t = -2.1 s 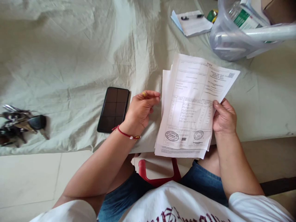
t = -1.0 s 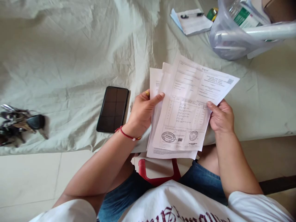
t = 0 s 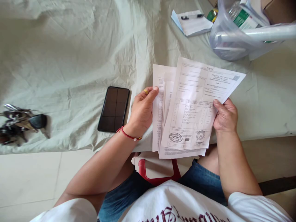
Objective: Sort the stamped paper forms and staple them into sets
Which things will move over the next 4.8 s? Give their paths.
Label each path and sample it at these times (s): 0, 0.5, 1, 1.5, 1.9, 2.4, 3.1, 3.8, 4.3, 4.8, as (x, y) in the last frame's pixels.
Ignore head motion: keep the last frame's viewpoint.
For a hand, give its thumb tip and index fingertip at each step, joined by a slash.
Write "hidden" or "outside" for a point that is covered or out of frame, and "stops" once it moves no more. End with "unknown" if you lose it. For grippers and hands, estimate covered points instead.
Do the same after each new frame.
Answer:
stack of stamped paper forms: (192, 107) (191, 106) (187, 111) (192, 107) (193, 107) (198, 108) (196, 106) (199, 103) (198, 104) (189, 107)
left hand: (163, 85)/(158, 92) (168, 92)/(162, 93) (165, 90)/(160, 90) (161, 93)/(155, 79) (158, 85)/(154, 94) (167, 110)/(172, 108) (170, 103)/(171, 104) (165, 99)/(157, 103) (165, 100)/(168, 100) (168, 97)/(156, 105)
right hand: (212, 100)/(216, 94) (213, 99)/(216, 97) (203, 104)/(206, 98) (205, 103)/(210, 97) (207, 102)/(212, 96) (211, 101)/(217, 96) (211, 102)/(217, 95) (220, 98)/(226, 94) (215, 98)/(219, 97) (207, 100)/(212, 97)

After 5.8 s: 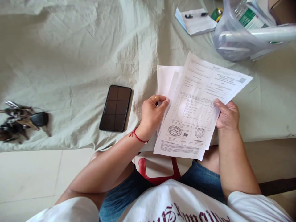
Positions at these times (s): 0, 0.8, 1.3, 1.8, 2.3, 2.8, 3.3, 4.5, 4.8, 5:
stack of stamped paper forms: (196, 105) (197, 108) (198, 104) (200, 104) (190, 111) (185, 109) (213, 95) (229, 98) (229, 78) (226, 68)
left hand: (169, 99)/(167, 102) (163, 90)/(159, 95) (162, 93)/(163, 101) (164, 90)/(159, 97) (161, 93)/(159, 102) (167, 93)/(164, 98) (197, 105)/(183, 95) (175, 118)/(172, 100) (176, 119)/(179, 111) (176, 125)/(179, 111)
right hand: (214, 99)/(217, 98) (219, 98)/(219, 96) (219, 96)/(218, 93) (223, 96)/(222, 94) (212, 101)/(212, 100) (204, 103)/(211, 93) (215, 112)/(218, 102) (210, 117)/(215, 95) (213, 111)/(209, 92) (207, 115)/(206, 94)

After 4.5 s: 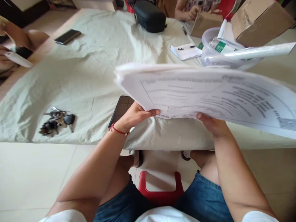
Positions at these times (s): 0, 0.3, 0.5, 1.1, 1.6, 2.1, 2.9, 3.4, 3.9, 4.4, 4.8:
stack of stamped paper forms: (203, 96) (199, 81) (196, 76) (205, 89) (183, 94) (185, 90) (197, 79) (185, 105) (174, 114) (182, 130) (183, 132)
left hand: (162, 111)/(162, 101) (161, 110)/(167, 108) (163, 116)/(168, 109) (164, 121)/(168, 116) (156, 95)/(166, 100) (163, 101)/(168, 106) (168, 109)/(171, 114) (170, 114)/(170, 122) (152, 104)/(151, 110) (159, 107)/(161, 112) (156, 107)/(156, 113)
right hand: (194, 113)/(197, 97) (195, 109)/(194, 95) (192, 112)/(192, 97) (188, 117)/(189, 104) (185, 117)/(183, 110) (187, 112)/(186, 103) (190, 109)/(190, 99) (201, 103)/(196, 107) (186, 109)/(183, 114) (193, 104)/(192, 105) (193, 107)/(191, 110)

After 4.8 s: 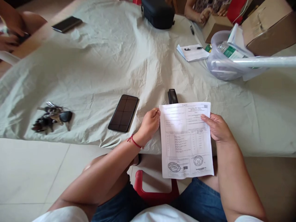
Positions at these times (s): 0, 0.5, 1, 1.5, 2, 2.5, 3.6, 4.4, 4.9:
stack of stamped paper forms: (186, 139) (189, 140) (192, 144) (193, 134) (193, 138) (189, 137) (190, 137) (177, 144) (186, 117)
left hand: (160, 110)/(160, 117) (167, 114)/(164, 119) (167, 120)/(165, 124) (167, 116)/(163, 120) (168, 115)/(167, 119) (168, 114)/(165, 118) (169, 115)/(167, 118) (174, 123)/(171, 124) (161, 98)/(159, 100)
right hand: (199, 115)/(195, 116) (204, 112)/(200, 113) (205, 119)/(202, 123) (206, 116)/(203, 119) (206, 114)/(203, 118) (187, 115)/(181, 97) (181, 117)/(171, 106) (196, 112)/(192, 113) (211, 101)/(199, 103)

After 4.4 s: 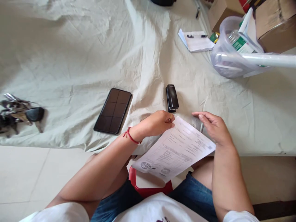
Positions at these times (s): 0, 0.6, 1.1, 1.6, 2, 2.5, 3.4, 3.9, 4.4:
stack of stamped paper forms: (176, 149) (187, 120) (180, 104) (182, 106) (184, 106) (190, 107) (186, 101) (189, 102) (191, 99)
left hand: (173, 125)/(169, 127) (159, 96)/(157, 99) (162, 99)/(160, 105) unknown
right hand: (197, 113)/(192, 114) (217, 103)/(202, 103) (196, 98)/(196, 96) (193, 105)/(197, 100) (202, 102)/(204, 99) (207, 101)/(209, 96) (202, 102)/(206, 97) (208, 101)/(212, 96) (208, 101)/(212, 98)

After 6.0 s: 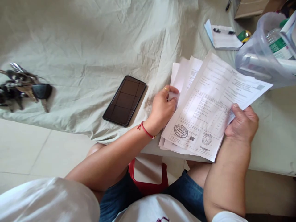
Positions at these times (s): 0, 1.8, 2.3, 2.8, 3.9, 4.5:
stack of stamped paper forms: (208, 108) (210, 113) (205, 108) (205, 109) (204, 113) (197, 112)
left hand: (176, 99)/(178, 95) (175, 98)/(175, 96) (172, 98)/(178, 82) (176, 95)/(176, 99) (173, 96)/(173, 98) (174, 100)/(171, 100)

